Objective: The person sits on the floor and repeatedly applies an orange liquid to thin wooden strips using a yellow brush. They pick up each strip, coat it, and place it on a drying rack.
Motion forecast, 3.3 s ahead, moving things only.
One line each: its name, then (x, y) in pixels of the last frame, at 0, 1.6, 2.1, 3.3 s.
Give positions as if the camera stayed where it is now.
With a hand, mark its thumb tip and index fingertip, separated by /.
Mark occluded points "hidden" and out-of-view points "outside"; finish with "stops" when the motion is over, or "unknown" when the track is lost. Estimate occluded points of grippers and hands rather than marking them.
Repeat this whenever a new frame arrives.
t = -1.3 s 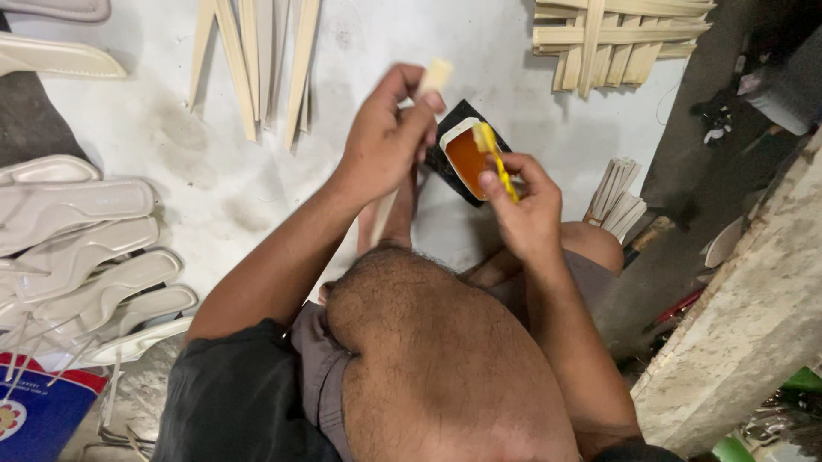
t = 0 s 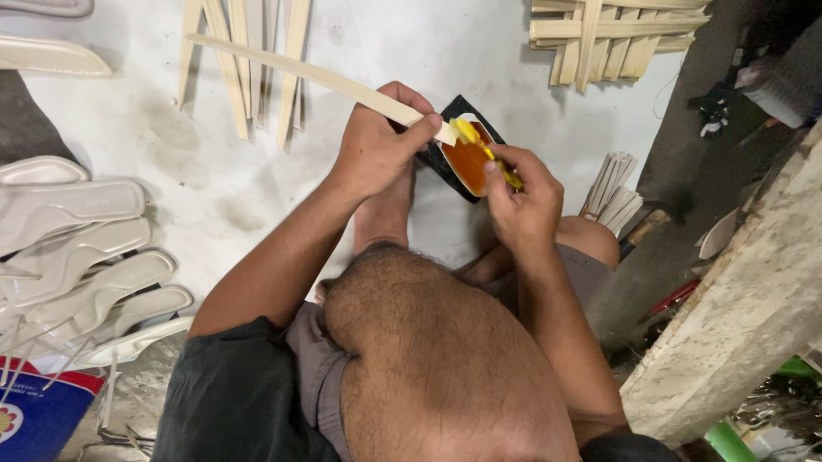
yellow toothbrush: (485, 150) (632, 23) (478, 123) (506, 142)
thin cream strip: (327, 80) (601, 37) stops
thin cream strip: hidden hidden (428, 125) (368, 91)
left hand: (436, 119)/(427, 115) outside (441, 120)/(442, 112) (464, 139)/(457, 127)
right hand: (494, 162)/(497, 148) (600, 29)/(629, 12) (491, 139)/(491, 127) (481, 157)/(486, 148)

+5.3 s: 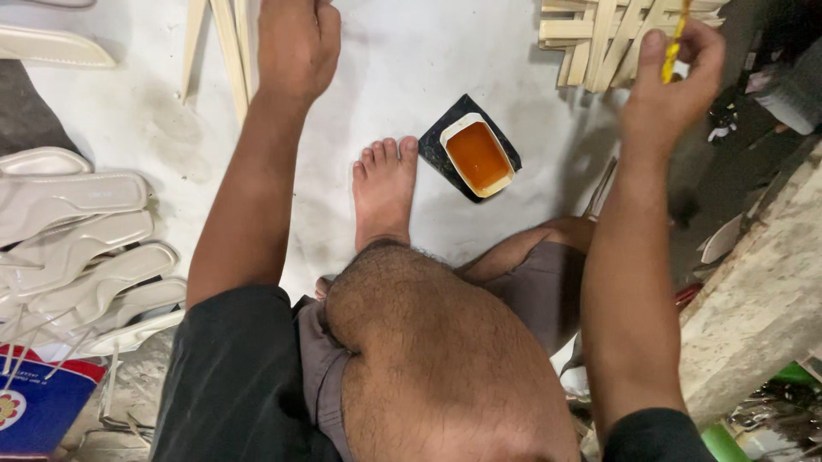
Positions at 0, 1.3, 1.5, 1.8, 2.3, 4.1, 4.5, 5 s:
yellow toothbrush: (676, 41) (497, 145) (504, 148) (521, 125) (507, 209) (709, 23) (646, 23) (489, 114)
thin cream strip: hidden (418, 103) (404, 79) (366, 80) (341, 66) (655, 47) (657, 34) (657, 34)
thin cream strip: hidden hidden hidden hidden hidden hidden (295, 16) (441, 114)
left hand: outside/(322, 2) (413, 71)/(424, 30) (397, 67)/(398, 30) (449, 115)/(438, 107) (431, 107)/(418, 94) unknown
right hand: (657, 44)/(678, 28) (475, 158)/(481, 144) (473, 161)/(474, 155) (516, 153)/(523, 142) (517, 215)/(518, 204) (677, 26)/(684, 24) (636, 65)/(647, 54) (504, 125)/(505, 115)

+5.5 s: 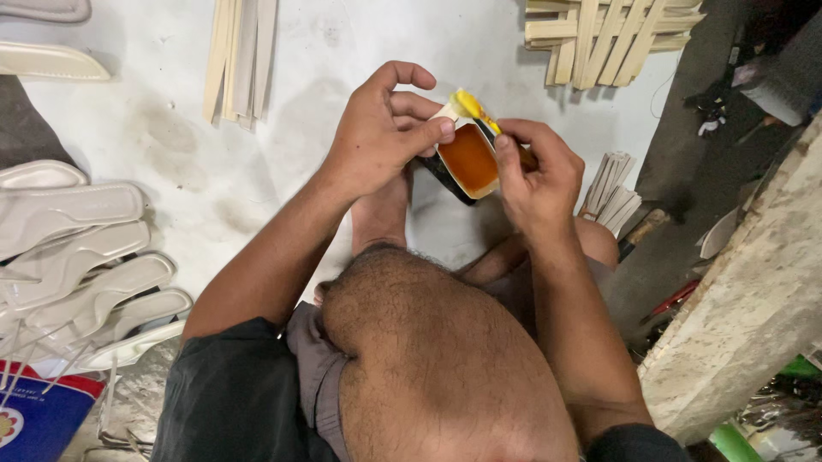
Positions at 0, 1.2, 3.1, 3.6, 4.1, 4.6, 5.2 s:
yellow toothbrush: (487, 122) (492, 147) (535, 88) (495, 209) (502, 200) (513, 176) (531, 130)
thin cream strip: (439, 121) (322, 75) (602, 21) stops
left hand: (443, 123)/(426, 85) (429, 101)/(412, 96) unknown
right hand: (505, 137)/(507, 126) (502, 155)/(503, 144) (548, 108)/(550, 91) (507, 212)/(508, 201) (509, 212)/(510, 201) (508, 190)/(515, 181) (486, 144)/(483, 145)

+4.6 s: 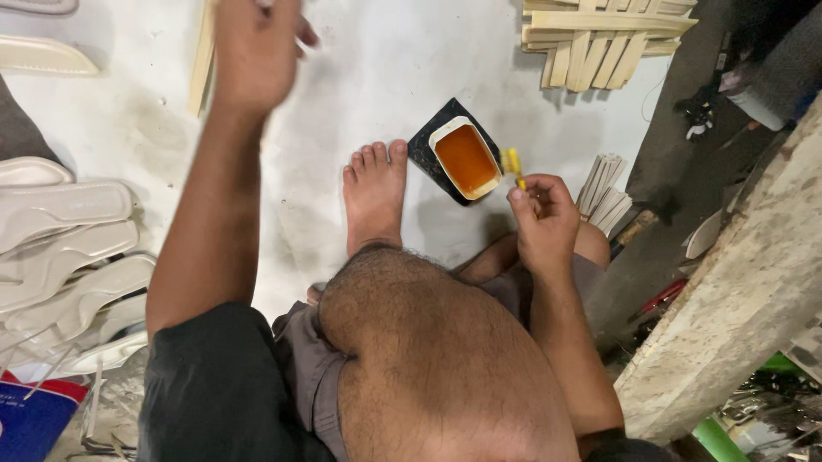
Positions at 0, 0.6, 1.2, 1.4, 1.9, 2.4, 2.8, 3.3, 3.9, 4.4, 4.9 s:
yellow toothbrush: (518, 176) (539, 129) (532, 136) (529, 142) (493, 149) (504, 136) (468, 174) (510, 158) (508, 131) (510, 193) (496, 174)
bunch of cream strips: hidden (450, 152) (452, 158) (440, 168) (407, 190) (416, 187) (386, 89) (402, 121) (441, 140) (369, 166) (396, 200)
left hand: (328, 27)/(320, 13) (452, 164)/(447, 142) (463, 169)/(459, 153) (458, 169)/(454, 153) (454, 165)/(456, 148) (456, 154)/(462, 140) (335, 2)/(341, 2) (455, 160)/(456, 139) (440, 152)/(443, 136) (406, 131)/(407, 119) (444, 177)/(449, 162)
right hand: (513, 189)/(520, 181) (494, 143)/(490, 144) (489, 154)/(489, 149) (491, 156)/(495, 143) (504, 163)/(510, 149) (499, 156)/(505, 140) (443, 180)/(433, 176) (489, 164)/(483, 163) (500, 156)/(506, 141) (517, 218)/(515, 206) (505, 183)/(507, 171)

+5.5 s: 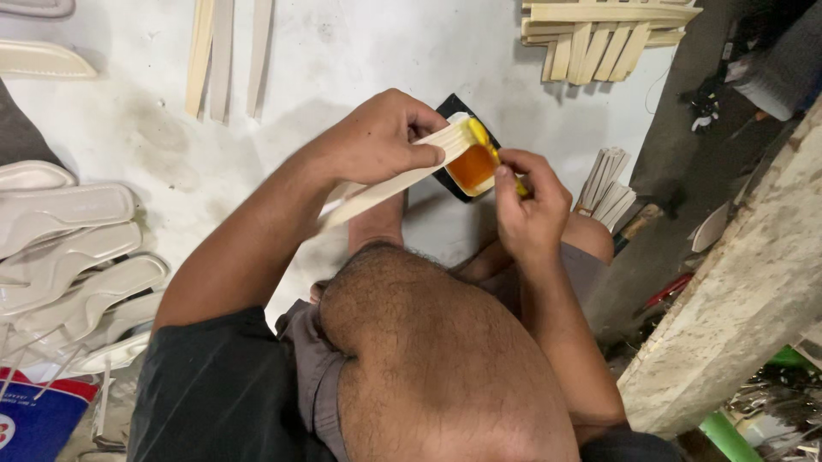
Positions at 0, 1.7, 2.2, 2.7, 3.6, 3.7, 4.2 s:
yellow toothbrush: (496, 155) hidden hidden (499, 178) (495, 158) (502, 162) (468, 181)
bunch of cream strips: (392, 184) hidden (604, 9) stops
thin cream strip: hidden hidden hidden hidden (403, 182) (403, 180) (394, 102)

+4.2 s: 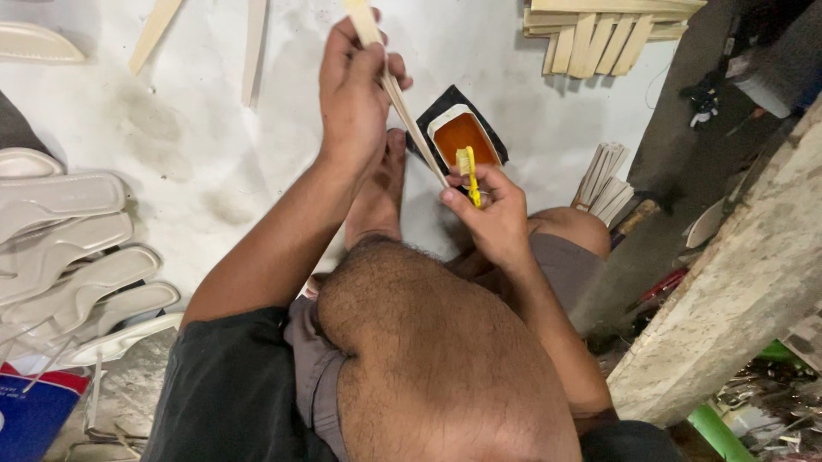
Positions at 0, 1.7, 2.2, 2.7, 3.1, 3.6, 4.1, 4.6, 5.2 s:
yellow toothbrush: (471, 178) (524, 111) (507, 106) (489, 101) (474, 98) (489, 102) (493, 140) (484, 142) (505, 133)
thin cream strip: (397, 96) (473, 89) hidden hidden hidden hidden hidden hidden hidden
thin pale beige strip: (253, 51) (253, 51) (295, 94) (332, 132) (396, 148) (401, 156) (384, 77) (359, 58) (415, 85)
left hand: (381, 48)/(384, 22) (472, 178)/(466, 154) unknown
right hand: (456, 188)/(462, 170) (490, 130)/(494, 121) unknown

